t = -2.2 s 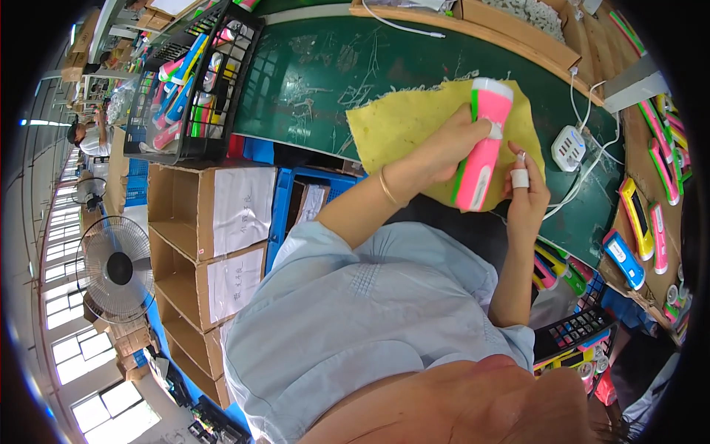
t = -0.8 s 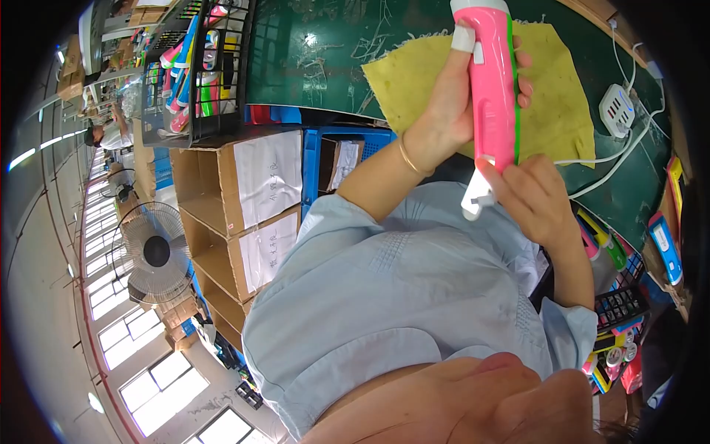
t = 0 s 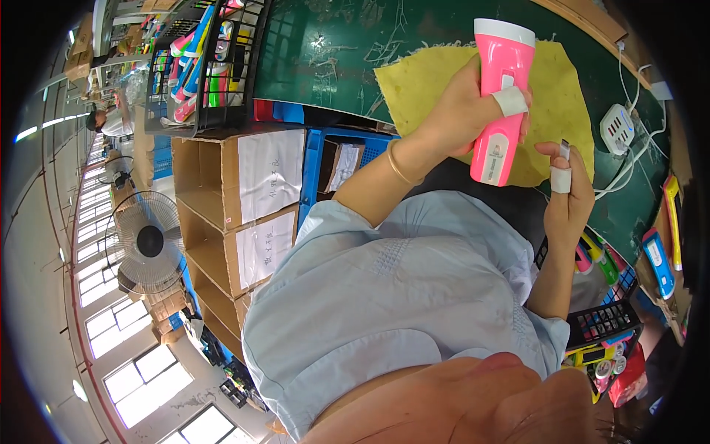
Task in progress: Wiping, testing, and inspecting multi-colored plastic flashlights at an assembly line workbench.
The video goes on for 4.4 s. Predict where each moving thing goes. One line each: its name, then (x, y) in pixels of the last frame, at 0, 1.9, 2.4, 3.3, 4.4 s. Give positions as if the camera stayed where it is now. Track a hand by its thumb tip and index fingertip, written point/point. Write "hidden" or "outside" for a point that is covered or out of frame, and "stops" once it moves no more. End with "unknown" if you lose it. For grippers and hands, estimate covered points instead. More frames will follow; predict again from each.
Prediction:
pink and green flashlight: (501, 102) (526, 111) (522, 109) (515, 101) (559, 94)
white USB charging cable: (599, 189) (597, 185) (592, 171) (599, 162) (607, 168)
left hand: (522, 97)/(517, 72) (539, 137)/(518, 85) (513, 43)/(527, 67) (461, 20)/(530, 54) (497, 75)/(524, 99)
right hand: (556, 157)/(547, 151) (553, 136)/(546, 126) (521, 128)/(515, 104) (520, 120)/(517, 102) (582, 114)/(561, 90)

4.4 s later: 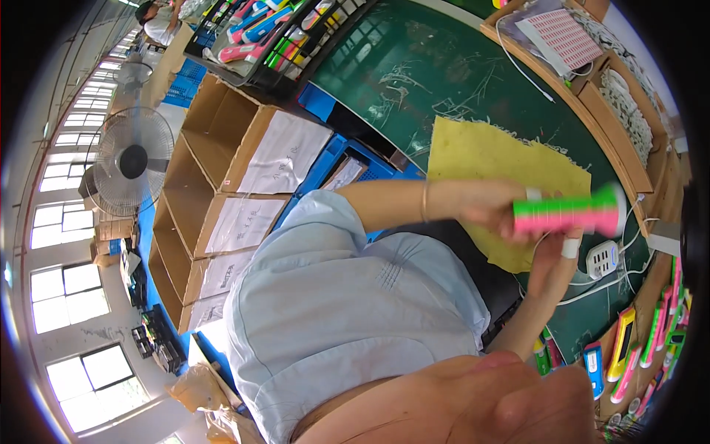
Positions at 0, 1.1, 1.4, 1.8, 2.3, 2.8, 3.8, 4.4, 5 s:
pink and green flashlight: (568, 214) (650, 346) (650, 346) hidden hidden hidden hidden hidden hidden
pink and green flashlight: hidden (558, 201) (548, 203) (554, 142) (539, 184) (547, 198) (530, 201) (526, 211) (529, 209)
white USB charging cable: (579, 284) (565, 290) (562, 292) (524, 295) (523, 293) (525, 296) (562, 284) (569, 296) (577, 301)
left hand: (530, 180)/(540, 207) (582, 185)/(582, 195) (572, 181)/(569, 192) (573, 157)/(550, 87) (560, 150)/(563, 167) (576, 166)/(576, 174) (517, 156)/(563, 187) (539, 221)/(552, 186) (529, 236)/(539, 190)
right hand: (579, 240)/(571, 211) (528, 249)/(530, 242) (528, 252)/(530, 244) (565, 260)/(564, 241) (554, 232)/(558, 219) (560, 242)/(560, 234) (498, 234)/(529, 226) (547, 258)/(537, 253) (546, 232)/(542, 233)

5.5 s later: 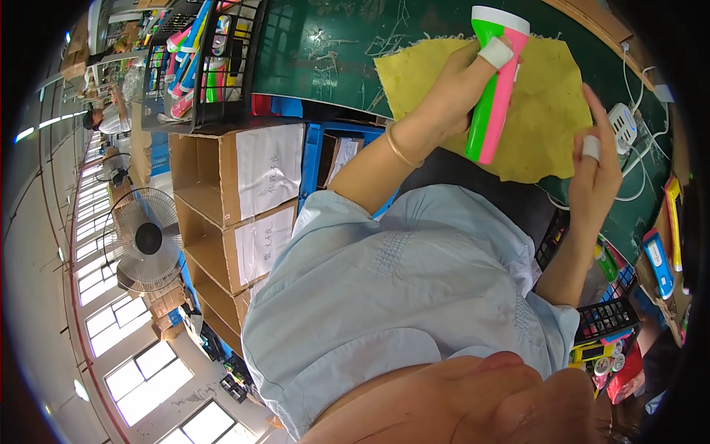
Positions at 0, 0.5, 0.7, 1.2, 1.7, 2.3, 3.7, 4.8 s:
pink and green flashlight: (494, 87) (518, 97) (512, 91) (510, 86) (506, 79) (548, 94) hidden hidden
yellow and green flashlight: hidden hidden hidden hidden hidden hidden (509, 98) (509, 41)
white USB charging cable: (557, 205) (587, 154) (585, 156) (586, 150) (590, 169) (603, 158) (598, 169) (552, 197)
left hand: (504, 51)/(508, 60) (479, 17)/(523, 60) (478, 0)/(521, 40) outside/(526, 35) (446, 8)/(510, 26) outside/(544, 38) (520, 71)/(524, 73) (530, 49)/outside
right hand: (581, 136)/(571, 96) (509, 115)/(499, 96) (508, 109)/(499, 93) (526, 120)/(492, 108) (511, 120)/(525, 109) (563, 99)/(534, 91) (547, 132)/(542, 110) (568, 140)/(567, 128)

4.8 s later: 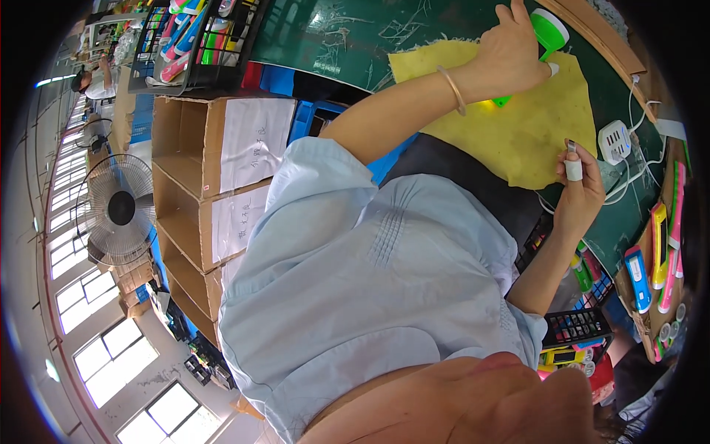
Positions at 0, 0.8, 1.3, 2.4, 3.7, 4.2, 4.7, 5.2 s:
yellow and green flashlight: (530, 53) (536, 90) (537, 96) (512, 98) (546, 114) (503, 113) (517, 182) (521, 200)
white USB charging cable: (546, 206) (602, 196) (608, 200) (595, 196) (603, 205) (557, 214) (548, 211) (609, 175)
left hand: (550, 65)/outside (555, 60)/(558, 69) (552, 61)/(562, 79) (538, 95)/(536, 84) (545, 149)/(536, 84) (526, 134)/(516, 95) (538, 203)/(542, 189) (532, 223)/(550, 216)
right hand: (571, 156)/(570, 145) (537, 166)/(537, 153) (531, 181)/(544, 158) (550, 161)/(541, 155) (552, 142)/(557, 148) (603, 191)/(610, 155) (568, 135)/(551, 127) (585, 175)/(557, 152)

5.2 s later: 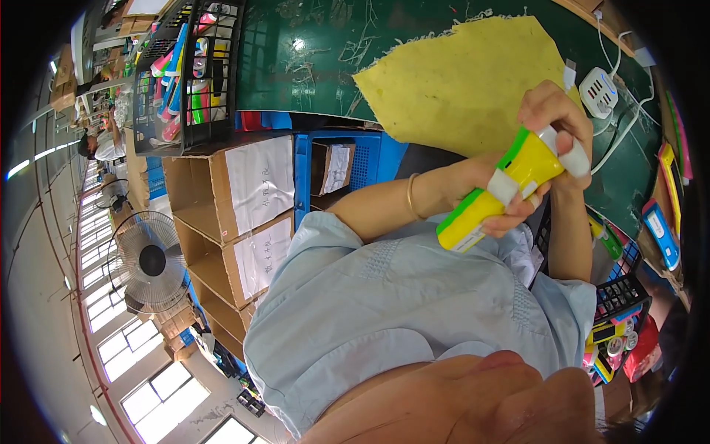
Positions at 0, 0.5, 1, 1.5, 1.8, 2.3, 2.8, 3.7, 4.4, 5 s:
yellow and green flashlight: (501, 189) (495, 184) (500, 120) (498, 119) (504, 106) (600, 106) hidden (667, 145) stops
white USB charging cable: (599, 133) (547, 191) (583, 156) (573, 140) (589, 159) (554, 181) (583, 156) (582, 159) (557, 185) (555, 186)
white USB power strip: (598, 92) (598, 92) (598, 92) (598, 92) (598, 92) (629, 112) (646, 126) (656, 143) (640, 123) (640, 123)
yellow cloth: (460, 83) (460, 83) (460, 83) (460, 83) (460, 83) (460, 83) (471, 91) (469, 95) (477, 94) (483, 97)
left hand: (519, 209)/(544, 196) (526, 201)/(527, 182) (509, 84)/(513, 75) (453, 33)/(517, 73) (434, 29)/(512, 52) (549, 14)/(575, 41) (501, 170)/(503, 158) (456, 144)/(459, 134) outside outside
right hand: (562, 143)/(531, 126) (533, 121)/(522, 116) (511, 140)/(506, 112) (494, 136)/(494, 120) (511, 126)/(527, 106) (624, 120)/(594, 104) unknown

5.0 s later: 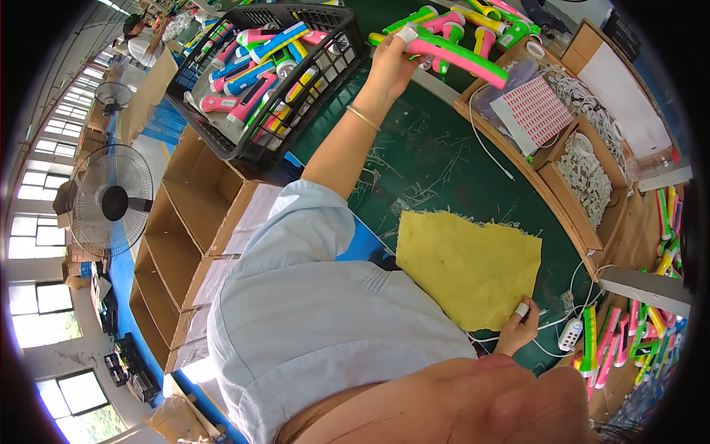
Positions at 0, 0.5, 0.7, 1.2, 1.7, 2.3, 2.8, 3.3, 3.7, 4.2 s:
green flashlight with pink back: (455, 55) (550, 327) (516, 301) (513, 298) (525, 261) (531, 260) (537, 275) (534, 287) (518, 276) (520, 286)
white USB charging cable: (484, 340) (480, 341) (473, 337) (474, 340) (483, 346) (489, 348) (540, 332) (532, 339) (482, 340) (493, 343)
left hand: (411, 35)/(417, 31) (534, 250)/(550, 247) (524, 282)/(541, 277) (535, 281)/(538, 277) (537, 255)/(537, 222) (548, 240)/(551, 242) (548, 212)/(556, 237) (530, 285)/(548, 257) (527, 262)/(536, 248) (522, 288)/(534, 255)
right hand: (526, 304)/(528, 299) (528, 316)/(526, 298) (504, 307)/(510, 298) (512, 329)/(525, 313) (524, 321)/(526, 307) (536, 291)/(541, 280) (494, 314)/(506, 301) (500, 291)/(519, 284) (520, 305)/(516, 297) (534, 310)/(527, 307)

